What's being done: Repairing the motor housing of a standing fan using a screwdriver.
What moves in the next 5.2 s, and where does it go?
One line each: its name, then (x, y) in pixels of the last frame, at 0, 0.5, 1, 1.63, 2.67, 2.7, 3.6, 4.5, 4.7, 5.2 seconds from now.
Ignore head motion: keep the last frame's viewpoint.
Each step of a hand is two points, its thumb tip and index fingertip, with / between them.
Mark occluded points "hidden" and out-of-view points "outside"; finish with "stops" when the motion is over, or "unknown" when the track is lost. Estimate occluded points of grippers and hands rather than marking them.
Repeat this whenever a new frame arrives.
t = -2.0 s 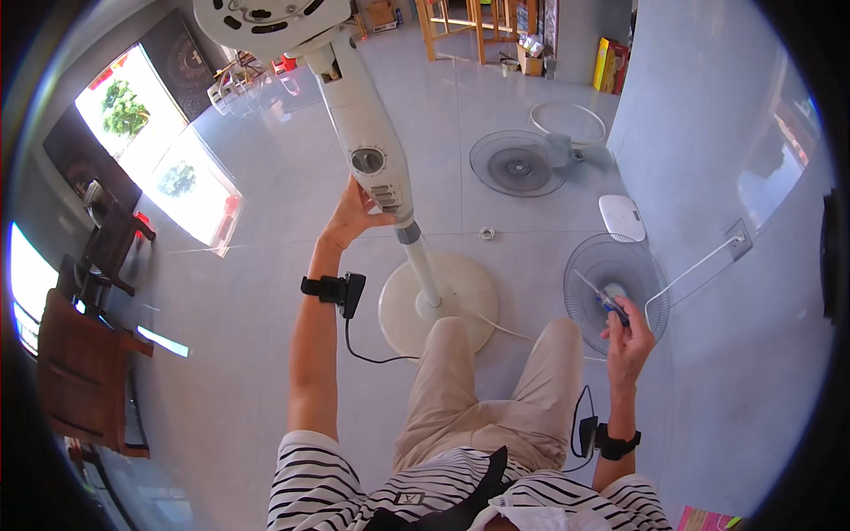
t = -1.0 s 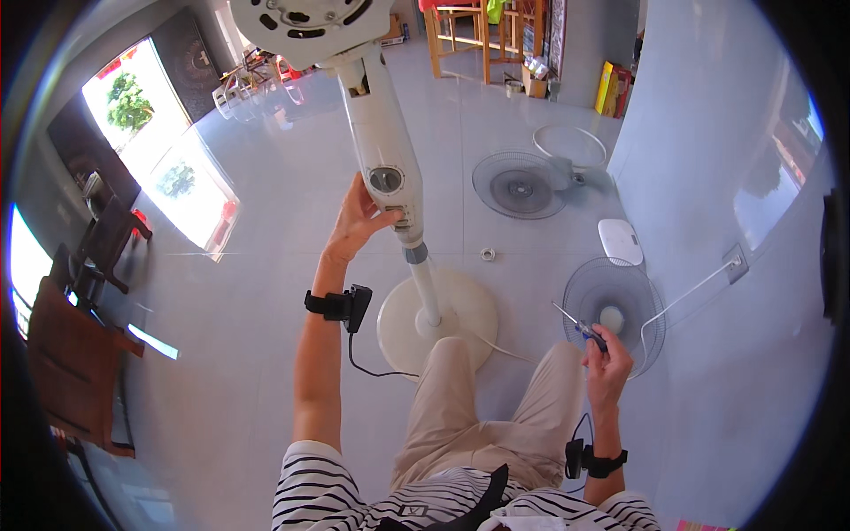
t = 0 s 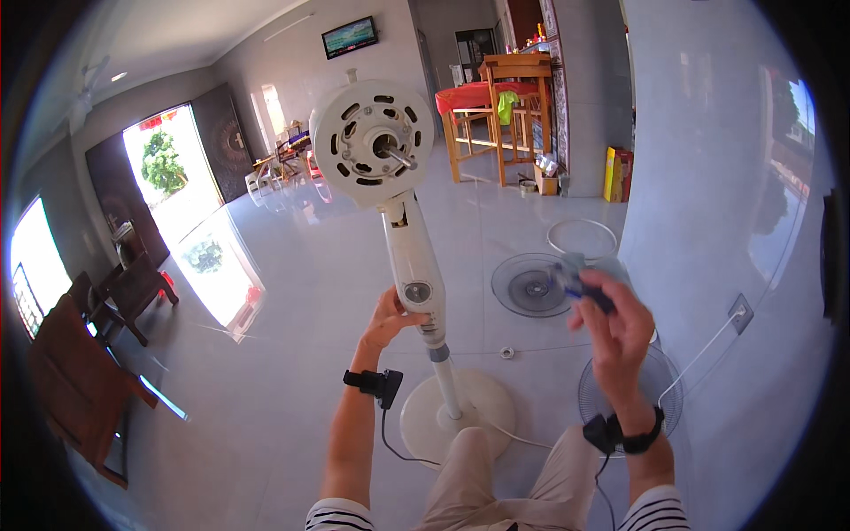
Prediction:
blue-handled screwdriver: (574, 284) (468, 223) (557, 128) (456, 133) (478, 132) (480, 130) (584, 231) (565, 129) (544, 96) (439, 135)
right hand: (584, 304)/(583, 280) (503, 248)/(496, 215) (584, 167)/(577, 137) (511, 156)/(488, 123) (528, 170)/(517, 127) (529, 166)/(520, 124) (576, 188)/(575, 178) (435, 142)/(433, 128) (435, 135)/(437, 128) (401, 134)/(430, 143)

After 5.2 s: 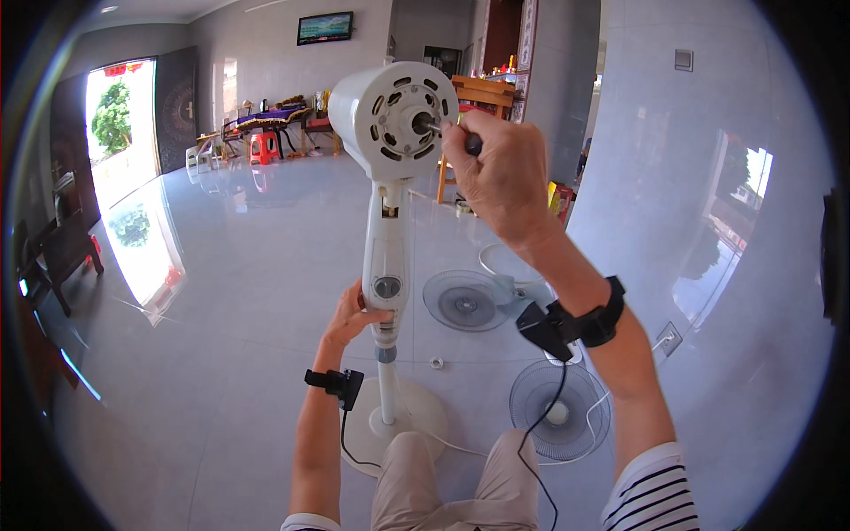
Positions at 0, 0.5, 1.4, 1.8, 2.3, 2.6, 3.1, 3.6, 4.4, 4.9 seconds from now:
blue-handled screwdriver: (473, 143) (486, 140) (561, 100) (571, 162) (545, 95) hidden hidden hidden hidden hidden
right hand: (439, 133)/(460, 148) (445, 124)/(453, 167) (463, 141)/(479, 139) (436, 153)/(454, 139) (458, 133)/(462, 132) (457, 160)/(453, 147) (392, 250)/(405, 207) (365, 256)/(376, 225) (369, 256)/(385, 226) (370, 256)/(386, 229)

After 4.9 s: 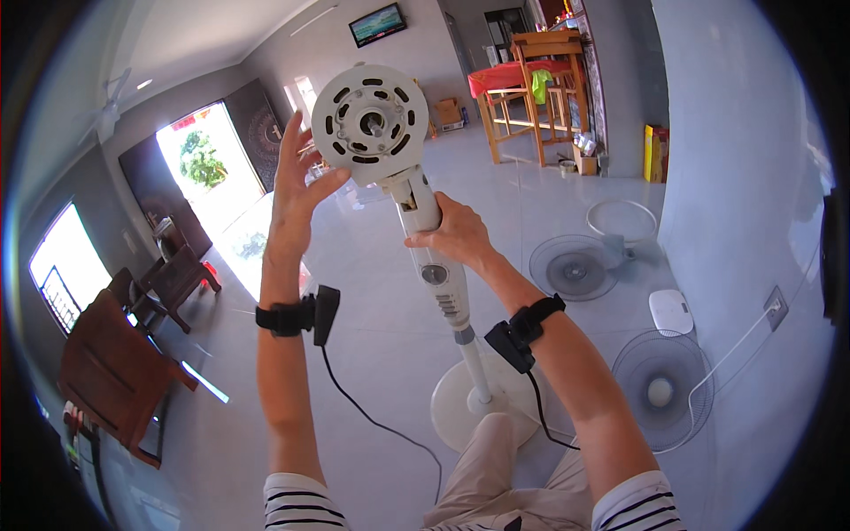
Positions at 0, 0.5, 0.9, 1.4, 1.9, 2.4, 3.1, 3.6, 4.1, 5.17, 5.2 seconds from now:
left hand: (350, 172)/(302, 117) (366, 175)/(327, 87) (358, 174)/(322, 88) (357, 175)/(320, 94) (328, 120)/(324, 98) (335, 140)/(333, 95) (309, 112)/(330, 97) (361, 239)/(374, 246) (437, 274)/(429, 278) stops

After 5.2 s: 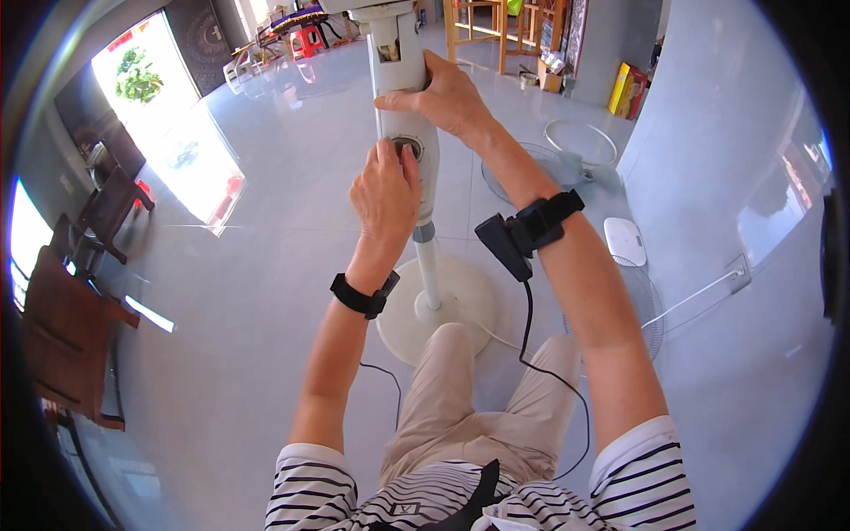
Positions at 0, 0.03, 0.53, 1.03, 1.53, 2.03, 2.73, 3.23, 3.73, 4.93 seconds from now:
left hand: (408, 153)/(393, 162) (408, 153)/(393, 162) (405, 150)/(392, 162) (405, 148)/(391, 163) (405, 160)/(396, 159) (393, 162)/(394, 152) (398, 164)/(393, 156) (402, 159)/(388, 154) (408, 151)/(392, 161) (387, 136)/(394, 119)

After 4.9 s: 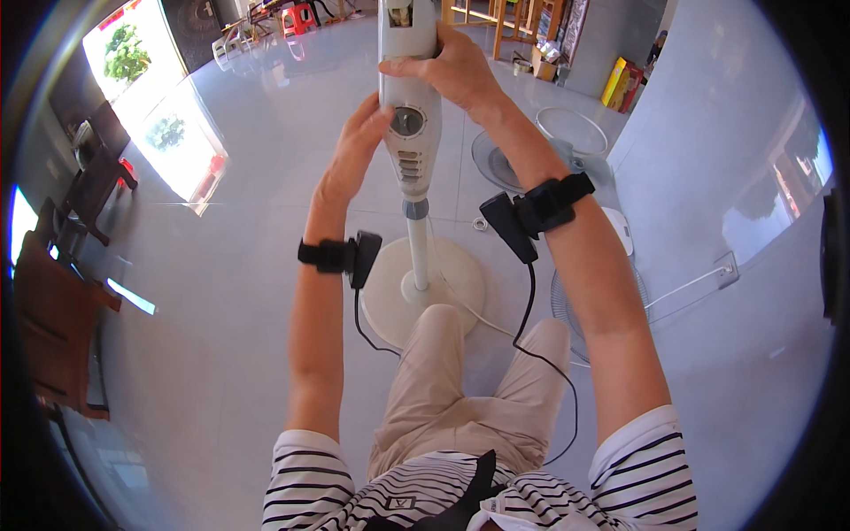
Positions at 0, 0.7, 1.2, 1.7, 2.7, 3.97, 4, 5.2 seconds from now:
left hand: (389, 106)/(394, 91) (378, 82)/(409, 81) (370, 104)/(390, 99) (408, 132)/(396, 128) (394, 130)/(400, 118) (394, 110)/(408, 134) (393, 110)/(407, 134) (397, 127)/(383, 131)

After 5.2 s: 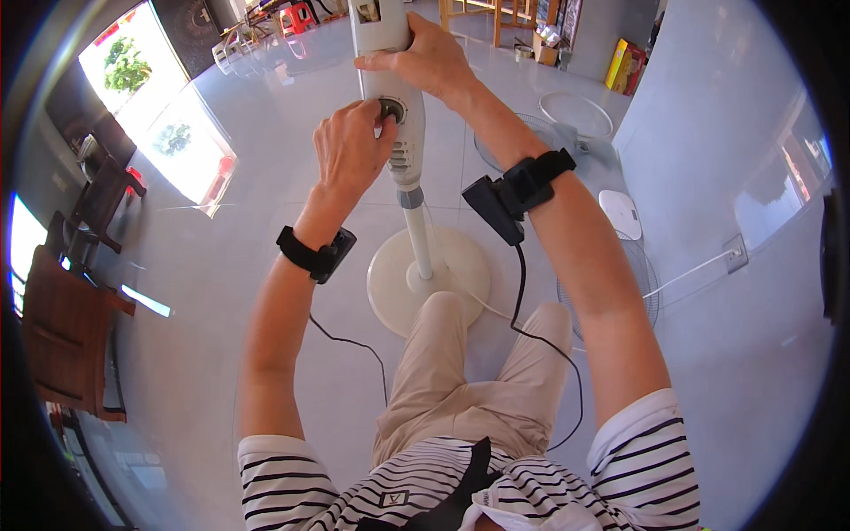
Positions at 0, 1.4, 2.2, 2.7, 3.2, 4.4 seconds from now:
left hand: (388, 122)/(375, 127) (407, 146)/(394, 108) (412, 144)/(397, 110) (408, 141)/(393, 110) (409, 140)/(395, 111) (411, 155)/(404, 121)
right hand: (358, 71)/(382, 34) (369, 82)/(382, 46) (367, 83)/(391, 55) (364, 86)/(388, 57) (361, 84)/(393, 57) (363, 77)/(389, 36)

